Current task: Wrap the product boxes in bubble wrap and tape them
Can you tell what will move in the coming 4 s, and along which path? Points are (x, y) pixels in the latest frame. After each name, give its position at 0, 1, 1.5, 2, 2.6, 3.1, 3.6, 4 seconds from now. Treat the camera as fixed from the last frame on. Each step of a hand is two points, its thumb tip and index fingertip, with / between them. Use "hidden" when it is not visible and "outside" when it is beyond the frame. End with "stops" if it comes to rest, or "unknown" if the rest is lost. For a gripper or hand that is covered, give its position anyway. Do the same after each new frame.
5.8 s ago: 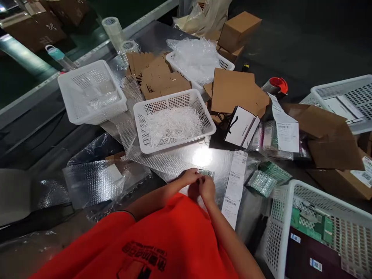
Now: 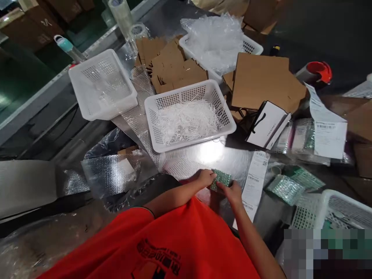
small green box in bubble wrap: (220, 180) (203, 176) (207, 176) (221, 182) (210, 176) (216, 176) (221, 177) (222, 181)
long bubble wrap strip: (169, 163) (169, 163) (169, 163) (173, 162) (165, 160) (167, 161) (163, 156) (165, 152)
right hand: (218, 181)/(225, 182) (204, 177)/(210, 174) (206, 180)/(209, 178) (220, 184)/(230, 181) (205, 176)/(219, 172) (209, 176)/(222, 172) (218, 179)/(230, 176) (254, 207)/(263, 208)

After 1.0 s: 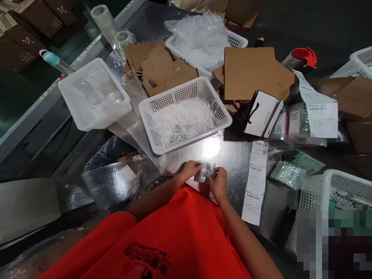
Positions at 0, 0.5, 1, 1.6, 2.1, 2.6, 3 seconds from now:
small green box in bubble wrap: (205, 172) (209, 172) (224, 177) (212, 171) (218, 171) (223, 172) (224, 176)
long bubble wrap strip: (166, 161) (166, 161) (173, 162) (166, 161) (168, 162) (163, 157) (165, 154)
right hand: (207, 173)/(212, 170) (209, 176)/(212, 174) (223, 178)/(232, 174) (208, 173)/(220, 166) (211, 172)/(223, 166) (220, 174)/(232, 169) (259, 196)/(268, 196)

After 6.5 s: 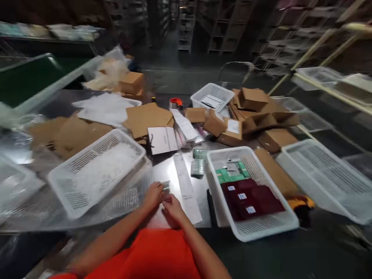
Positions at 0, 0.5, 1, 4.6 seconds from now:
yellow tape dispenser: (299, 206) hidden hidden (137, 214)
left hand: (162, 194)/(165, 192) (161, 186)/(159, 176) (162, 187)/(162, 182) (157, 202)/(162, 183)

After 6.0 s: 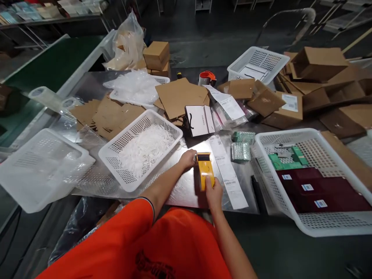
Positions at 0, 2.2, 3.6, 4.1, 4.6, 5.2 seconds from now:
small green box in bubble wrap: (199, 158) (233, 193) (278, 196) (299, 189) (289, 186) (287, 197)
yellow tape dispenser: (205, 170) (262, 217) hidden outside stops
left hand: (197, 162)/(197, 156) (249, 199)/(235, 188) (285, 203)/(270, 184) (309, 195)/(282, 174) (294, 181)/(263, 167) (294, 190)/(274, 179)
right hand: (208, 175)/(207, 182) (269, 215)/(279, 229) unknown

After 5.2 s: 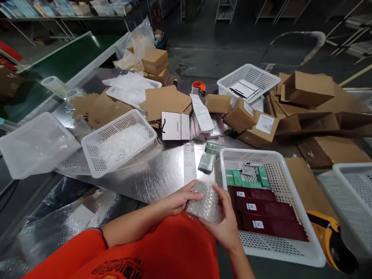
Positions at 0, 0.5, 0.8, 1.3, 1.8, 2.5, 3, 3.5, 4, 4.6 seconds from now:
small green box in bubble wrap: (204, 202) (201, 199) (201, 189) (186, 167) (199, 158) stops
long bubble wrap strip: (105, 175) (105, 175) (105, 175) (105, 175) (105, 175) (105, 175) (122, 173) (128, 175) (129, 183) (131, 182)
bubble-wrapped green package: (207, 162) (207, 162) (207, 162) (207, 161) (212, 165) stops
left hand: (206, 196)/(205, 187) (205, 200)/(201, 185) (203, 184)/(200, 180) (188, 163)/(184, 163) (203, 154)/(199, 155) (179, 180)/(182, 174) (139, 178)/(137, 169) (153, 180)/(153, 181) (163, 192)/(165, 188) (156, 190)/(160, 185)
right hand: (200, 213)/(212, 186) (200, 201)/(201, 190) (199, 190)/(200, 182) (202, 162)/(213, 156) (209, 172)/(209, 163) (252, 177)/(248, 177) (231, 173)/(231, 170) unknown

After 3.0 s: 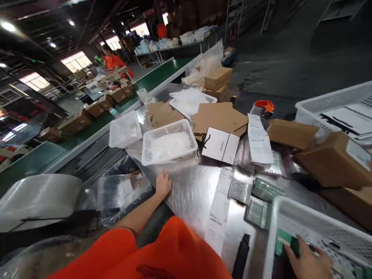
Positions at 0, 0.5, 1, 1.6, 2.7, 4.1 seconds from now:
long bubble wrap strip: (160, 170) (162, 173) (161, 181) stops
green product box: (301, 260) (301, 260) (301, 260) (301, 260) (304, 257) (214, 208)
left hand: (171, 181)/(171, 172) (181, 190)/(180, 190) (186, 207)/(190, 204) (181, 201)/(186, 197) (183, 201)/(186, 197) (174, 190)/(180, 190)

